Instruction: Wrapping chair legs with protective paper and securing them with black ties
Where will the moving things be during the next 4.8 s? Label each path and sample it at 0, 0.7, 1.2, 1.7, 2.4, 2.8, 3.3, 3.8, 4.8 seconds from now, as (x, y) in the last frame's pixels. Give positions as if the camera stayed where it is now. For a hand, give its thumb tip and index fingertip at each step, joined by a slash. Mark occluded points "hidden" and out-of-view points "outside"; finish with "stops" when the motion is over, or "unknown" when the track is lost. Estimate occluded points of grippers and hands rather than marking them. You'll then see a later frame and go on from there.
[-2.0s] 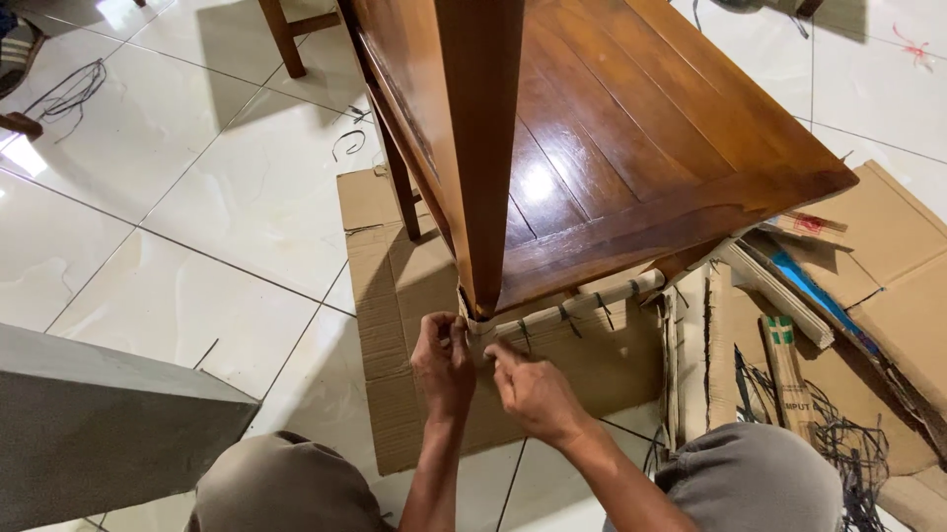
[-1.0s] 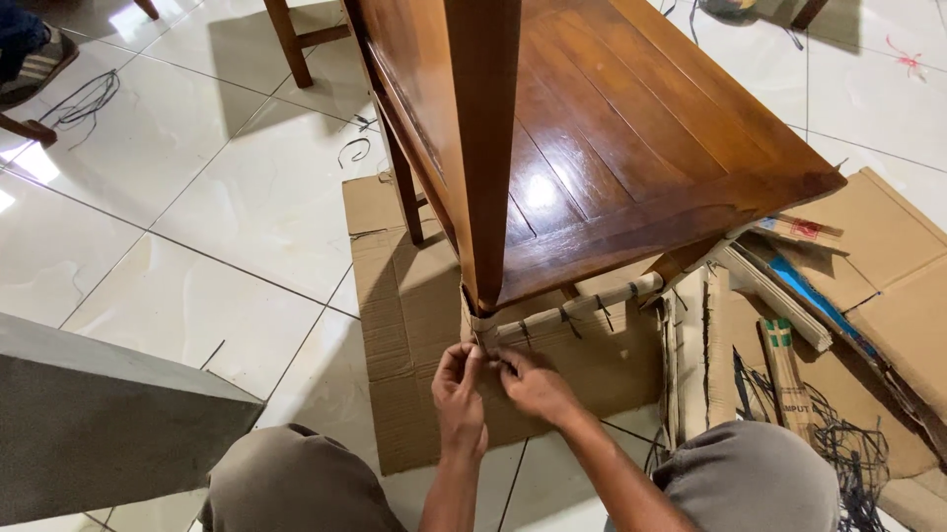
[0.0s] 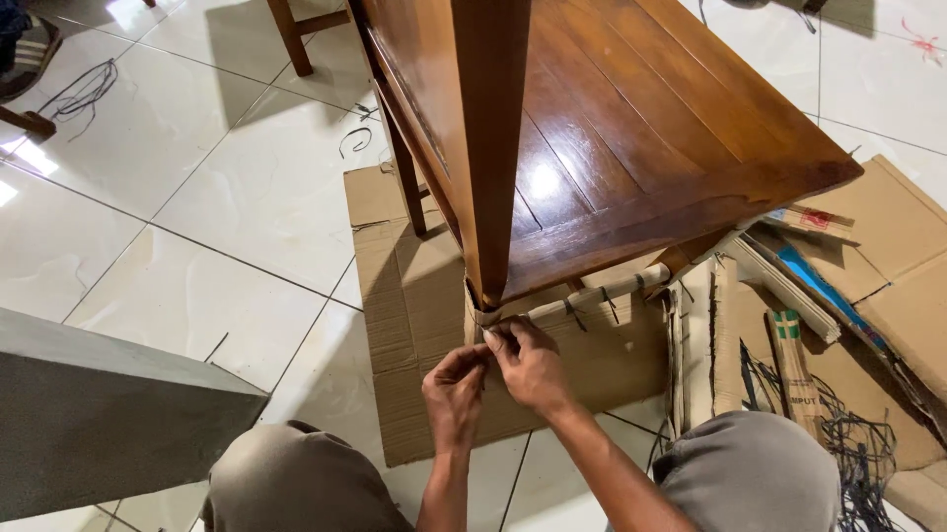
left hand: (484, 366)/(485, 349) (475, 352)/(474, 347) (441, 344)/(472, 336) (471, 333)/(475, 340) (473, 332)/(478, 335) (472, 331)/(478, 333) (474, 339)/(472, 328) (474, 343)/(475, 334) (465, 329)/(464, 324)
right hand: (490, 338)/(496, 334) (491, 352)/(481, 336) (485, 347)/(480, 333) (483, 340)/(478, 336) (485, 336)/(481, 331) (487, 344)/(476, 332) (487, 338)/(481, 334) (488, 343)/(487, 334) (489, 359)/(498, 363)

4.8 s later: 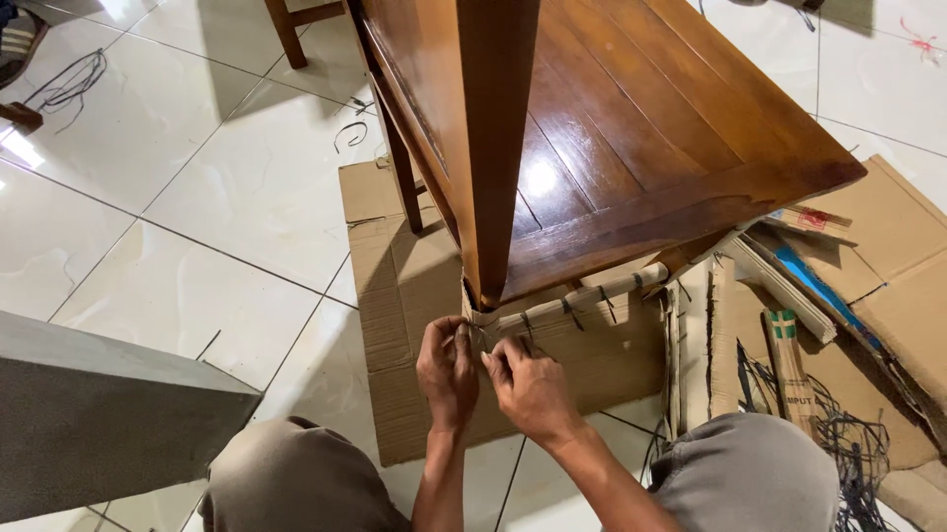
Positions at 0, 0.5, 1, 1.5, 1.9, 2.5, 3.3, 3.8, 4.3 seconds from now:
black plastic tie: (478, 334) (481, 333) (481, 331) (484, 329) (489, 317) stops
black plastic tie: hidden hidden hidden hidden hidden hidden hidden (667, 428) (646, 429)
left hand: (464, 329)/(464, 324) (466, 333)/(469, 331) (473, 339)/(482, 338) (476, 337)/(483, 336) (495, 357)/(495, 352) (556, 443)/(556, 440) (648, 479)/(640, 486) (650, 472)/(654, 463) (637, 470)/(646, 458)
right hand: (489, 359)/(497, 363) (491, 362)/(498, 363) (492, 364)/(495, 359) (492, 370)/(490, 349) (507, 381)/(508, 370) (573, 431)/(578, 430) (660, 477)/(659, 483) (685, 501)/(681, 498) (690, 507)/(686, 506)

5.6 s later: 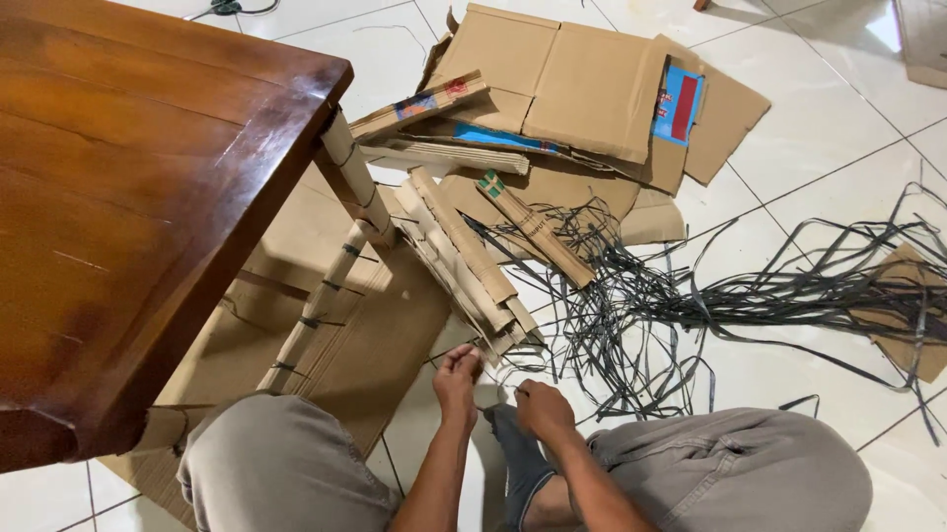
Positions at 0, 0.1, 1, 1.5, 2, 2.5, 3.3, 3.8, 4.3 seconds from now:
black plastic tie: (494, 375) (493, 368) (465, 356) (371, 404) (203, 423) (190, 440) (245, 455) stops
left hand: (471, 355)/(468, 349) (460, 347)/(453, 342) (472, 376)/(465, 368) (372, 437)/(366, 426) (148, 467)/(145, 456) (167, 474)/(163, 431) (165, 470)/(158, 455) (203, 484)/(204, 480) (216, 479)/(206, 484)
right hand: (521, 396)/(519, 395) (523, 388)/(520, 387) (459, 361)/(464, 357) (358, 384)/(356, 389) (213, 415)/(227, 407) (179, 445)/(200, 451) (179, 456)/(196, 452) (227, 428)/(242, 424) (234, 456)/(246, 443)

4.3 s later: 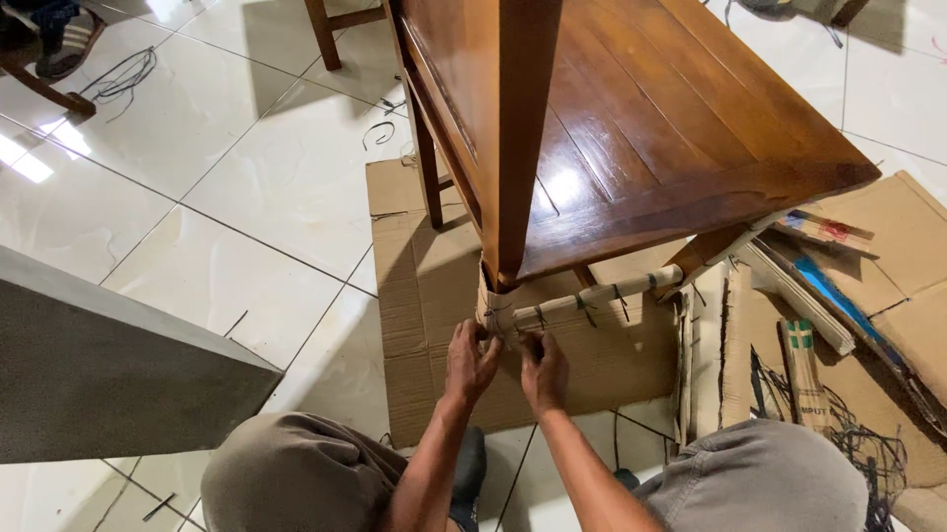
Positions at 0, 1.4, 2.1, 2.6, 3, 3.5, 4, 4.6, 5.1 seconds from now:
black plastic tie: (507, 337) (485, 349) (483, 345) (483, 347) (484, 338) (482, 335) (488, 337) (492, 334) (482, 336)
left hand: (497, 339)/(486, 336) (484, 350)/(483, 347) (488, 360)/(484, 350) (485, 359)/(480, 351) (479, 348)/(479, 343) (462, 330)/(479, 333) (485, 339)/(488, 340) (491, 352)/(494, 332) (475, 343)/(474, 338)
right hand: (518, 336)/(525, 335) (483, 387)/(485, 354) (480, 339)/(485, 342) (488, 337)/(484, 343) (492, 344)/(486, 340) (488, 340)/(488, 345) (495, 337)/(494, 346) (494, 342)/(496, 353) (489, 336)/(500, 342)

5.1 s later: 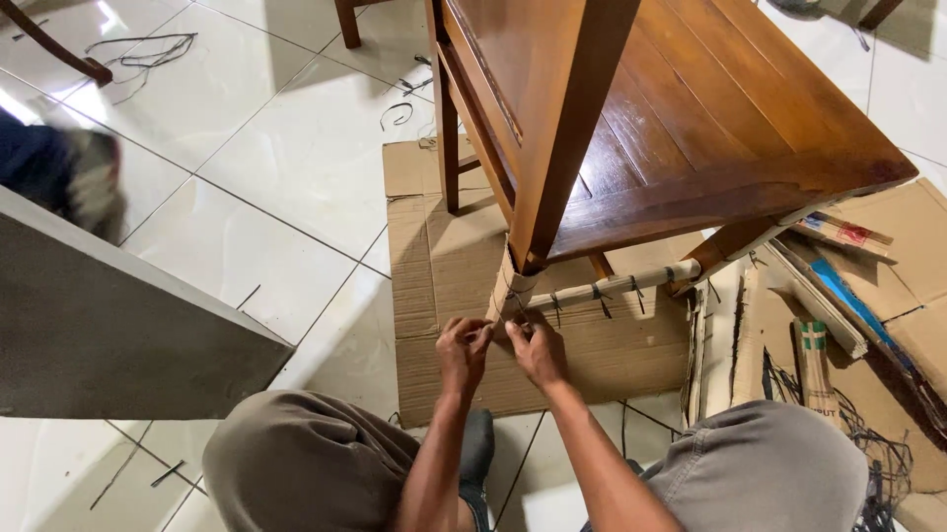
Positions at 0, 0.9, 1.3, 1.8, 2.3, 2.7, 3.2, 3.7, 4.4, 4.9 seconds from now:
left hand: (490, 328)/(489, 324) (477, 302)/(476, 303) (475, 330)/(474, 328) (487, 341)/(486, 340) (470, 313)/(470, 310) (478, 314)/(480, 314) (508, 337)/(506, 337) (505, 352)/(509, 342) (493, 329)/(494, 327) (497, 318)/(498, 324)
right hand: (505, 322)/(515, 329) (509, 325)/(505, 327) (519, 327)/(516, 328) (520, 330)/(519, 332) (520, 329)/(515, 330) (519, 331)/(517, 333) (509, 351)/(503, 347) (507, 325)/(510, 326) (506, 329)/(499, 321) (504, 327)/(501, 323)

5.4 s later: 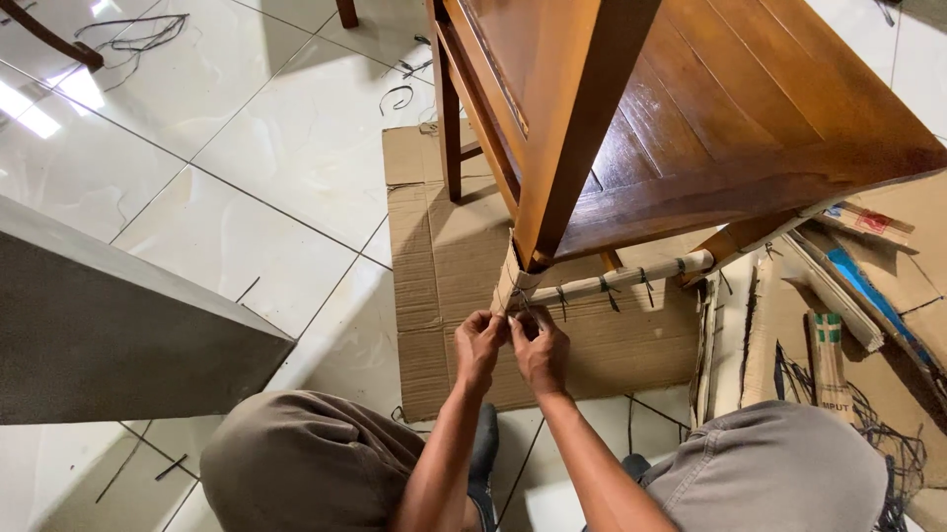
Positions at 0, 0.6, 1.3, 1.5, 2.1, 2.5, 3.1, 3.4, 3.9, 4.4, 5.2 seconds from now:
left hand: (501, 315)/(505, 319) (501, 317)/(503, 323) (498, 319)/(500, 313) (500, 315)/(502, 315) (501, 314)/(503, 319) (500, 316)/(504, 319) (497, 317)/(500, 319) (498, 322)/(497, 314) (495, 319)/(497, 316) (489, 302)/(489, 300) (505, 316)/(507, 317)
right hand: (510, 321)/(516, 317) (510, 323)/(504, 316) (508, 322)/(507, 319) (507, 322)/(506, 319) (508, 319)/(511, 320) (509, 318)/(515, 315) (506, 323)/(502, 317) (508, 319)/(506, 320) (505, 320)/(506, 321) (517, 322)/(520, 326) (515, 337)/(511, 336)

